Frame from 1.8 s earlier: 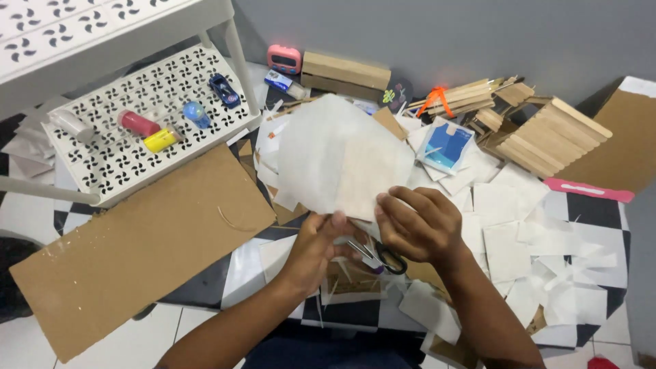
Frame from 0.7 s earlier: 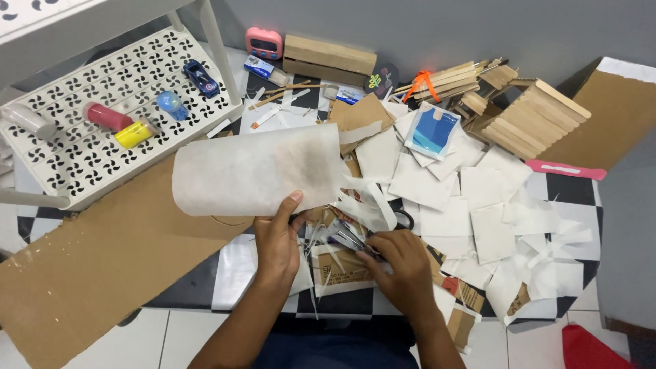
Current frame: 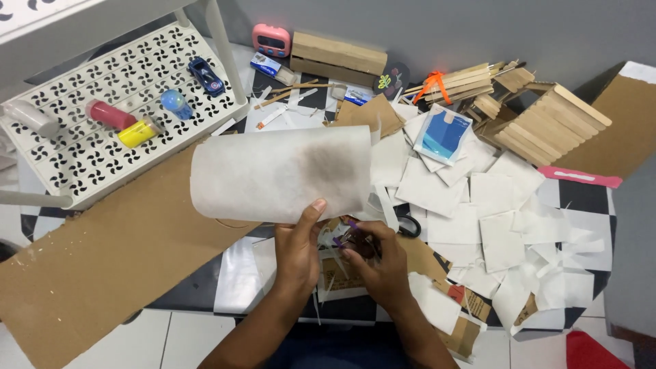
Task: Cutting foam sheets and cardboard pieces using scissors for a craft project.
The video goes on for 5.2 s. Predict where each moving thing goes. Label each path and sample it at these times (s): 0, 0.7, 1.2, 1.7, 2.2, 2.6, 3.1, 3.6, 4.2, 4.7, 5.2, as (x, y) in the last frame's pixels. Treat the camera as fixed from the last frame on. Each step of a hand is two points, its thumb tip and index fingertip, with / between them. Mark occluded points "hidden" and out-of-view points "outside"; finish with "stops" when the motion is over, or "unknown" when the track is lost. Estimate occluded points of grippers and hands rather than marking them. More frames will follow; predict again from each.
translucent white foam sheet with cardboard insert: (281, 174) (294, 177) (295, 183) (302, 189) (280, 178) (292, 190) (278, 207) (252, 224) (252, 187) (257, 186) (268, 191)
small purple stapler: (357, 238) (355, 232) (355, 230) (361, 228) (352, 242) (353, 252) stops
black-handled scissors: (404, 222) (404, 222) (404, 222) (404, 222) (404, 222) (404, 222) (404, 222) (381, 248) (409, 243) (424, 240) (372, 255)
left hand: (323, 203)/(322, 211) (343, 209)/(330, 198) (344, 210)/(334, 197) (347, 214)/(338, 199) (317, 203)/(310, 192) (321, 229)/(304, 208) (320, 238)/(293, 213) (298, 246)/(271, 222) (304, 212)/(260, 190) (310, 206)/(265, 186) (324, 220)/(287, 199)
right hand: (346, 251)/(362, 225) (364, 226)/(351, 208) (360, 224)/(354, 220) (366, 221)/(360, 210) (342, 250)/(350, 219) (350, 238)/(357, 217) (372, 224)/(364, 219) (386, 258)/(399, 234) (428, 262)/(404, 218) (428, 286)/(412, 243) (364, 302)/(357, 242)

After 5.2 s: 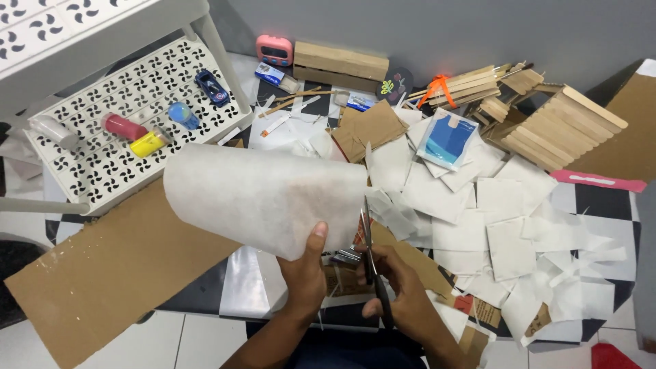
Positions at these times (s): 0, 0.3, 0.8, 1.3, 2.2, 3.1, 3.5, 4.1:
translucent white foam sheet with cardboard insert: (269, 198) (258, 205) (260, 196) (281, 192) (307, 203) (328, 206) (327, 199) (324, 202)
black-handled scissors: (371, 261) (361, 255) (372, 272) (369, 262) (388, 278) (393, 261) (390, 276) (386, 268)
left hand: (322, 227)/(288, 205) (316, 246)/(286, 217) (289, 239)/(272, 216) (309, 236)/(287, 214) (296, 243)/(290, 220) (323, 239)/(299, 201) (324, 234)/(296, 201) (327, 237)/(304, 208)
right hand: (360, 310)/(357, 248) (360, 304)/(347, 254) (393, 325)/(357, 273) (377, 314)/(348, 258) (417, 321)/(365, 275) (410, 303)/(374, 264) (423, 320)/(365, 275) (410, 311)/(367, 272)

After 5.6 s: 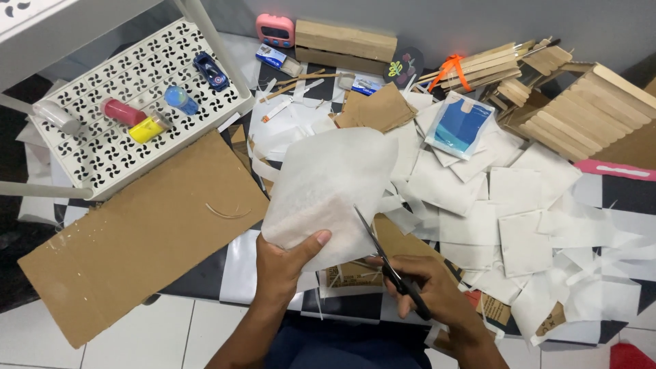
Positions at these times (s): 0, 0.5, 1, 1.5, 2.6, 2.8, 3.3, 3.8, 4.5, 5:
translucent white foam sheet with cardboard insert: (328, 197) (333, 202) (337, 202) (341, 210) (349, 236) (354, 244) (355, 246) (354, 248) (357, 250) (357, 253)
black-handled scissors: (387, 263) (386, 256) (387, 255) (390, 255) (436, 273) (434, 272) (428, 270) (423, 268) (417, 266) (413, 265)
left hand: (328, 234)/(310, 207) (333, 238)/(314, 208) (339, 243)/(325, 216) (328, 238)/(321, 214) (337, 264)/(337, 245) (336, 267)/(336, 257) (337, 264)/(337, 254) (339, 266)/(335, 256) (342, 269)/(340, 261) (345, 271)/(343, 258)
right hand: (402, 308)/(397, 293) (392, 300)/(375, 272) (394, 301)/(383, 283) (394, 299)/(388, 279) (458, 320)/(419, 275) (470, 313)/(423, 275) (453, 312)/(417, 276) (445, 310)/(424, 272) (442, 307)/(422, 273) (438, 306)/(416, 272)

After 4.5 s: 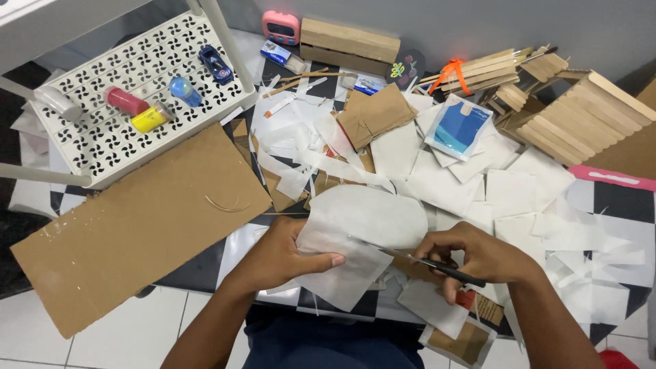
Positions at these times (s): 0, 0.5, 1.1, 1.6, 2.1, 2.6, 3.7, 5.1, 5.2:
translucent white foam sheet with cardboard insert: (356, 242) (355, 246) (357, 250) (356, 257) (355, 265) (356, 275) (353, 146) (329, 146) (330, 146)
black-handled scissors: (414, 259) (411, 258) (403, 257) (398, 253) (392, 254) (389, 250) (382, 178) stops
left hand: (341, 260)/(339, 252) (344, 262)/(342, 251) (348, 266)/(348, 257) (351, 268)/(344, 263) (355, 269)/(359, 250) (358, 271)/(355, 261) (348, 153)/(340, 150) (328, 154)/(325, 145) (323, 152)/(322, 144)
right hand: (437, 301)/(418, 268) (434, 300)/(413, 266) (424, 299)/(409, 269) (415, 290)/(402, 266) (415, 304)/(394, 265) (406, 298)/(391, 265) (392, 172)/(404, 138) (344, 161)/(346, 157) (344, 165)/(346, 161)

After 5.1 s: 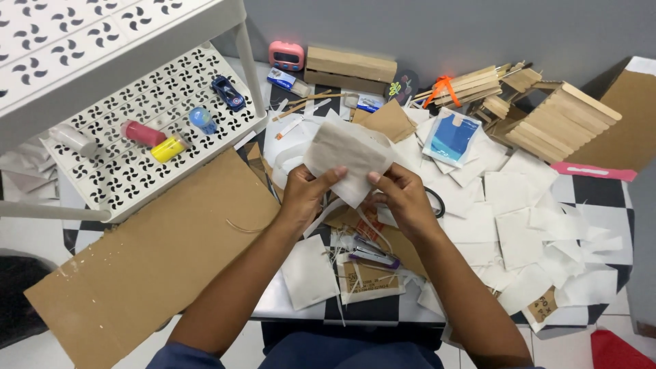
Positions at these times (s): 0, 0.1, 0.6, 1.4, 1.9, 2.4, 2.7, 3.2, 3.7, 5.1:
translucent white foam sheet with cardboard insert: (348, 160) (348, 160) (345, 148) (340, 142) (337, 139) (348, 146) (355, 146) (356, 150) (357, 151) (355, 155)
small purple stapler: (373, 254) (373, 254) (373, 254) (361, 250) (378, 193) (365, 191) (368, 190) (362, 192) (366, 192) (362, 184)
left hand: (348, 167)/(344, 159) (343, 166)/(340, 159) (347, 173)/(344, 169) (345, 170)/(343, 165) (346, 169)/(341, 165) (351, 176)/(344, 172) (352, 173)/(345, 165) (351, 175)/(345, 164) (352, 179)/(348, 166) (364, 187)/(350, 173)
right hand: (366, 172)/(364, 169) (364, 176)/(363, 172) (358, 177)/(358, 184) (346, 258)/(359, 235) (388, 174)/(372, 171) (361, 183)/(360, 174) (365, 183)/(364, 173) (359, 195)/(362, 174) (361, 195)/(364, 174) (358, 186)/(362, 167)

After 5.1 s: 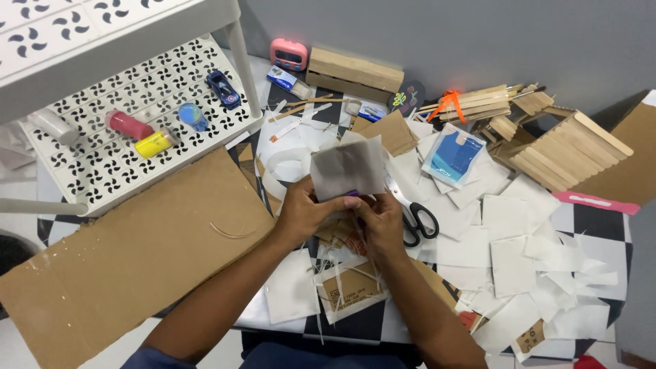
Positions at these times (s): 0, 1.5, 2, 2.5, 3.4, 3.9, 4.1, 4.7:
translucent white foam sheet with cardboard insert: (348, 169) (327, 157) (337, 167) stops
small purple stapler: (354, 198) (362, 204) (361, 199) (363, 198) (368, 194) (344, 206) stops
left hand: (354, 204)/(342, 186) (344, 181)/(330, 177) (347, 196)/(338, 188) (343, 194)/(334, 186) (339, 183)/(334, 173) (333, 183)/(331, 171) stops
right hand: (349, 201)/(355, 181) (359, 201)/(356, 186) (359, 201)/(362, 184) (362, 199)/(363, 182) (367, 194)/(369, 186) (337, 212)/(346, 190) stops

